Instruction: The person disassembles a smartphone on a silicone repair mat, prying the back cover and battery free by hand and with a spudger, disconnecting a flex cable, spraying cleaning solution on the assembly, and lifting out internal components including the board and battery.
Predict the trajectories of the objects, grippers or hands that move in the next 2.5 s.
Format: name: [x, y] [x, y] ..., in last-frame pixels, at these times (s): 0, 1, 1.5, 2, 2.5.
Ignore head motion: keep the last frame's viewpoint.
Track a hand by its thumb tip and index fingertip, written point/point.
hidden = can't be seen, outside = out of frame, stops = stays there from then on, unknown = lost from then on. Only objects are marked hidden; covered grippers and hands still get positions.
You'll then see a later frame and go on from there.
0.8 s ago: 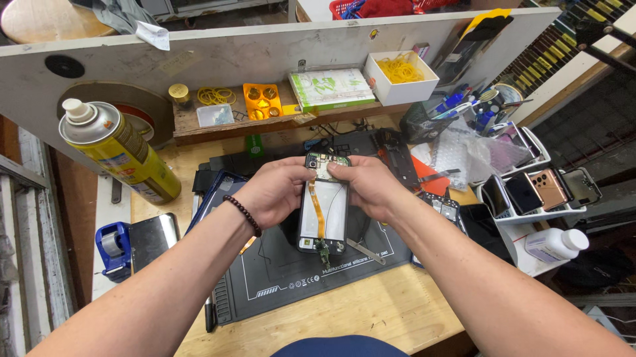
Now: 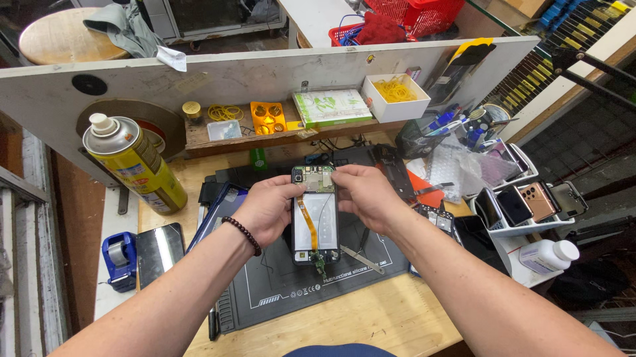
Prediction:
left hand: [302, 185]/[308, 181] [308, 196]/[313, 192] [304, 196]/[314, 190] [306, 197]/[315, 193] [311, 195]/[312, 194]
right hand: [332, 172]/[324, 174] [325, 191]/[333, 180] stops

